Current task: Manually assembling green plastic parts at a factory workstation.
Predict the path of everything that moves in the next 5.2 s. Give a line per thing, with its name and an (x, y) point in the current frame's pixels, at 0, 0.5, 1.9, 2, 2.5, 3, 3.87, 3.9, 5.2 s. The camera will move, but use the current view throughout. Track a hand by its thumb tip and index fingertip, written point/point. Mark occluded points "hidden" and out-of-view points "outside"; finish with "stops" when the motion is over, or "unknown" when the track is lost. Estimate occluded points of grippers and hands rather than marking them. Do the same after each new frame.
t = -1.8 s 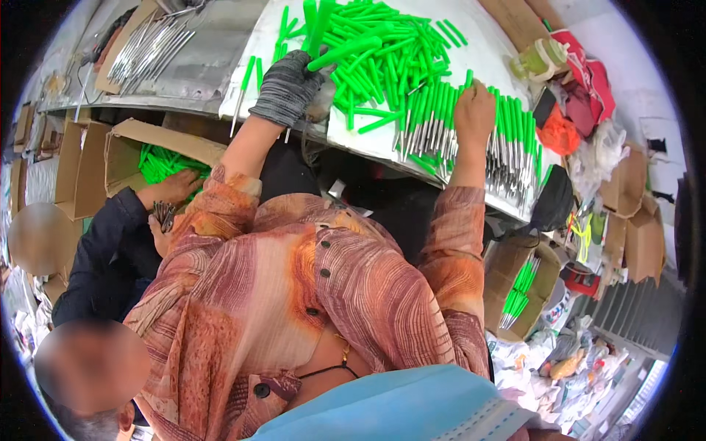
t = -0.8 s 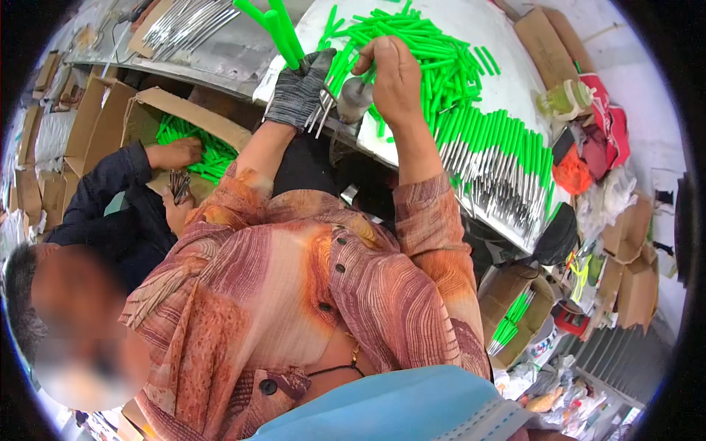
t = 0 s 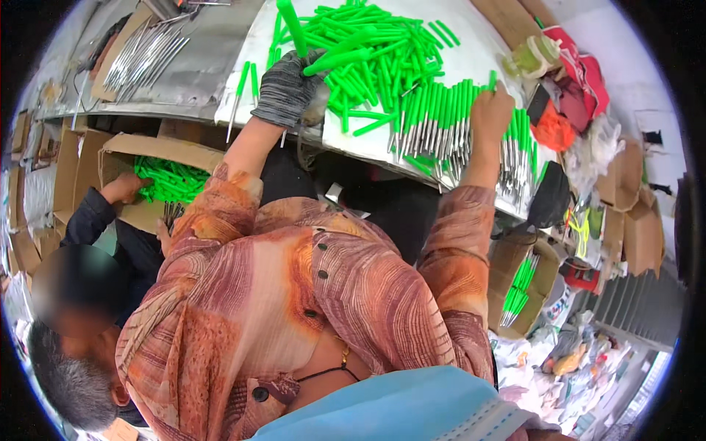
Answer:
bunch of green-handled metal rods: (314, 53) (336, 90) (229, 74) (222, 72) (327, 57) hidden hidden hidden hidden
green-handled metal rod: hidden (325, 55) (529, 113) (512, 116) hidden hidden hidden hidden hidden
green-handled metal rod: hidden hidden hidden hidden (305, 41) (320, 67) (311, 83) (311, 82) hidden
green-handled metal rod: hidden hidden hidden hidden hidden (250, 81) (232, 68) (234, 67) (324, 53)
left hand: (329, 69)/(325, 52) (317, 97)/(315, 71) (256, 64)/(268, 63) (261, 62)/(272, 57) (324, 75)/(319, 66) (280, 85)/(286, 77) (255, 52)/(277, 49) (258, 51)/(278, 48) (267, 94)/(226, 78)
right hand: (491, 88)/(494, 80) (448, 61)/(450, 55) (523, 111)/(525, 107) (520, 118)/(521, 117) (468, 70)/(475, 61) (320, 30)/(307, 51) (318, 47)/(306, 64) (317, 47)/(304, 61) (367, 5)/(341, 8)

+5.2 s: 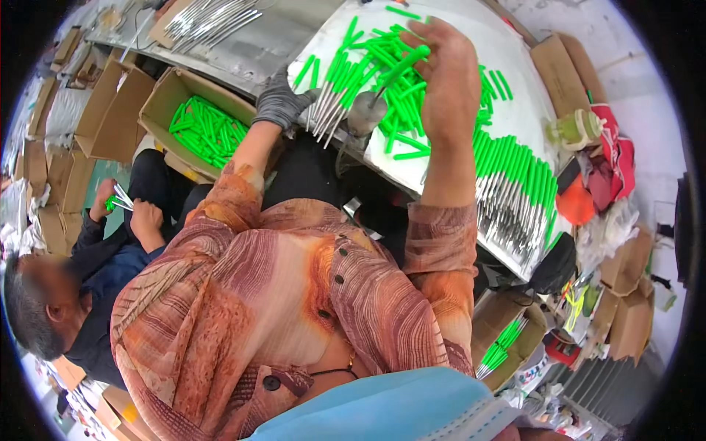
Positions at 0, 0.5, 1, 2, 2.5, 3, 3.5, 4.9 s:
large bunch of green-handled metal rods: (340, 94) (340, 94) (332, 85) (334, 63) (345, 64) (304, 65) (294, 56) (315, 57)
green-handled metal rod: (395, 73) (372, 94) (495, 82) hidden hidden hidden hidden hidden
green-handled metal rod: hidden hidden hidden hidden (390, 71) (433, 94) (380, 85) hidden
left hand: (317, 93)/(281, 65) (328, 112)/(287, 73) (335, 110)/(307, 70) (284, 100)/(289, 90) (354, 100)/(355, 91) (332, 86)/(329, 75) (336, 73)/(330, 65) (347, 81)/(341, 71)
right hand: (448, 41)/(422, 36) (382, 59)/(369, 76) (488, 88)/(491, 84) (493, 119)/(501, 117) (425, 60)/(458, 52) (449, 86)/(494, 75) (399, 53)/(378, 69) (541, 158)/(554, 162)

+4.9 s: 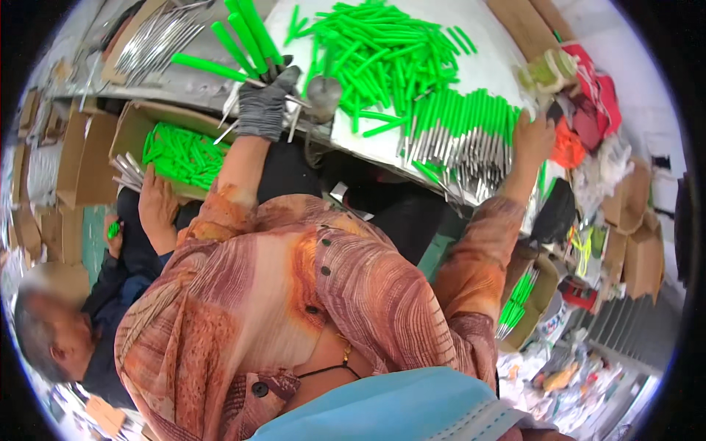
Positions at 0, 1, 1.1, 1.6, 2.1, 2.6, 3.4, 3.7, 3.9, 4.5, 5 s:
large bunch of green-handled metal rods: (256, 55) (263, 56) (271, 53) (249, 57) (255, 55) (258, 60) (299, 52) stops
bare metal rod: hidden hidden (345, 70) (394, 70) (343, 62) (334, 66) (342, 65) stops
green plastic sleeve: hidden hidden hidden hidden hidden (391, 90) (386, 63) (396, 57) (399, 54) (397, 47) (393, 49)
left hand: (302, 69)/(295, 61) (303, 62)/(294, 51) (307, 65)/(297, 55) (292, 62)/(284, 56) (292, 61)/(286, 55) (302, 67)/(295, 62) (335, 73)/(331, 64) stops
right hand: (523, 111)/(538, 113) (341, 50)/(328, 47) (352, 48)/(344, 39) (425, 52)/(418, 42) (336, 69)/(339, 58) (389, 97)/(396, 87) (418, 74)/(425, 62) (417, 54)/(431, 45) (420, 51)/(434, 43) (401, 39)/(430, 26) (395, 40)/(424, 29)

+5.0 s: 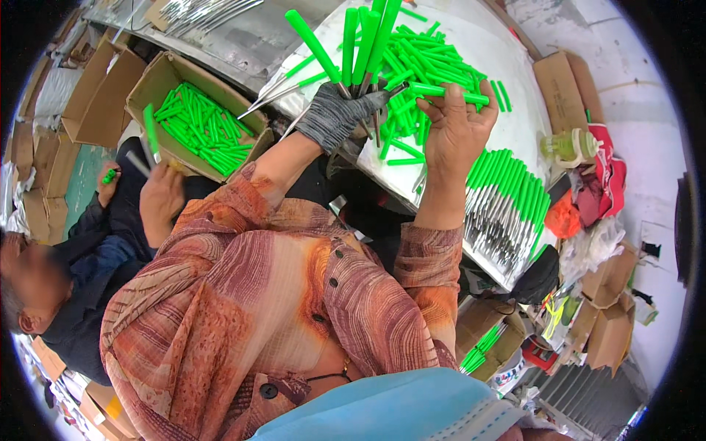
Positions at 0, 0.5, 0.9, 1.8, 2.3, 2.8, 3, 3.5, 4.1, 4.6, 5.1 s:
large bunch of green-handled metal rods: (354, 64) (352, 63) (355, 62) (326, 51) (325, 54) (380, 90) (351, 87) (292, 58) (299, 54) (302, 54) (335, 61)
bare metal rod: (393, 92) (388, 93) (391, 95) (373, 109) (402, 114) hidden hidden hidden hidden hidden hidden
green plastic sleeve: (448, 94) (445, 80) (434, 70) (393, 93) (440, 95) (549, 212) (544, 220) hidden hidden hidden hidden
green-handled metal rod: hidden hidden hidden hidden hidden hidden hidden (384, 85) (385, 90) (378, 77) (497, 163)
left hand: (383, 99)/(380, 88) (383, 96)/(380, 87) (382, 96)/(380, 86) (356, 76)/(355, 73) (362, 76)/(355, 62) (375, 105)/(376, 81) (362, 105)/(362, 80) (324, 77)/(323, 77) (339, 76)/(335, 65) (342, 78)/(334, 62) (359, 85)/(356, 76)
right hand: (455, 87)/(480, 83) (435, 76)/(479, 54) (412, 70)/(441, 34) (410, 67)/(390, 81) (433, 99)/(443, 81) (548, 219)/(552, 214) (541, 218)/(544, 213) (546, 212)/(547, 211) (407, 61)/(383, 72) (386, 80)/(403, 59) (487, 170)/(496, 166)

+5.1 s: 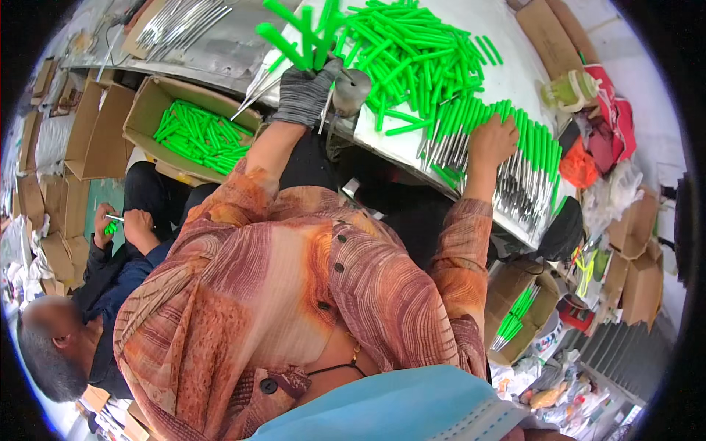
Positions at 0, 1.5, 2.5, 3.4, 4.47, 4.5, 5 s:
large bunch of green-handled metal rods: (307, 46) (313, 60) (356, 81) (359, 81) (362, 78) (361, 79) (339, 81)
green-handled metal rod: hidden (387, 70) (424, 75) (418, 79) (422, 84) (421, 84) (522, 98)
left hand: (336, 63)/(332, 56) (347, 79)/(358, 77) (393, 112)/(393, 99) (397, 115)/(402, 108) (398, 123)/(399, 111) (397, 121)/(400, 110) (372, 106)/(379, 105)
right hand: (488, 124)/(496, 119) (413, 35)/(430, 16) (414, 106)/(414, 101) (428, 106)/(423, 103) (423, 114)/(421, 119) (424, 112)/(420, 120) (522, 114)/(527, 102)

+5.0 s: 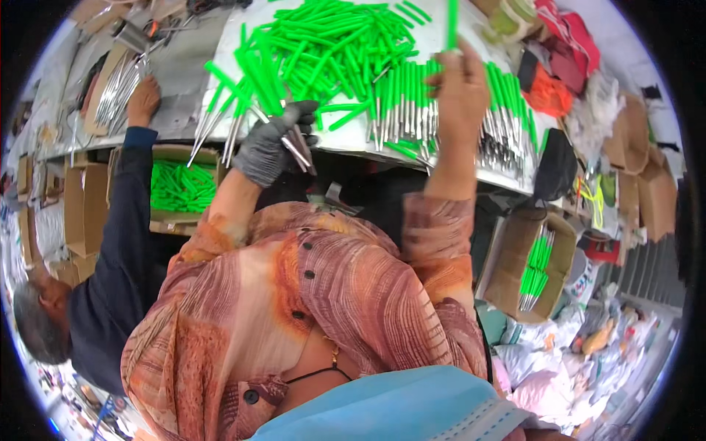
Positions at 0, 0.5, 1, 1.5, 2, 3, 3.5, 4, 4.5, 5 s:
large bunch of green-handled metal rods: (263, 97) (219, 87) (209, 81) (287, 72) (212, 94) (293, 80) (196, 87) stops
green plastic sleeve: (347, 117) (347, 117) (352, 110) (335, 41) hidden hidden hidden hidden hidden hidden
green-handled metal rod: hidden hidden hidden (294, 47) (257, 77) (308, 33) (282, 42) (299, 36) (544, 73) hidden
green-handled metal rod: hidden hidden hidden hidden hidden (283, 58) (261, 74) (265, 68) stops
left hand: (296, 108)/(312, 105) (241, 83)/(249, 79) (244, 73)/(242, 64) (285, 87)/(280, 65) (235, 84)/(258, 81) (273, 79)/(280, 70) (231, 76)/(249, 74) (230, 76)/(252, 74) (225, 83)/(239, 83) (233, 90)/(235, 78)
right hand: (457, 61)/(460, 46) (535, 123)/(535, 124) (363, 107)/(360, 105) (338, 60)/(362, 30) (253, 27)/(246, 54) (289, 15)/(284, 15) (263, 35)/(260, 49) (287, 32)/(284, 36) (532, 67)/(539, 72) (456, 52)/(458, 42)

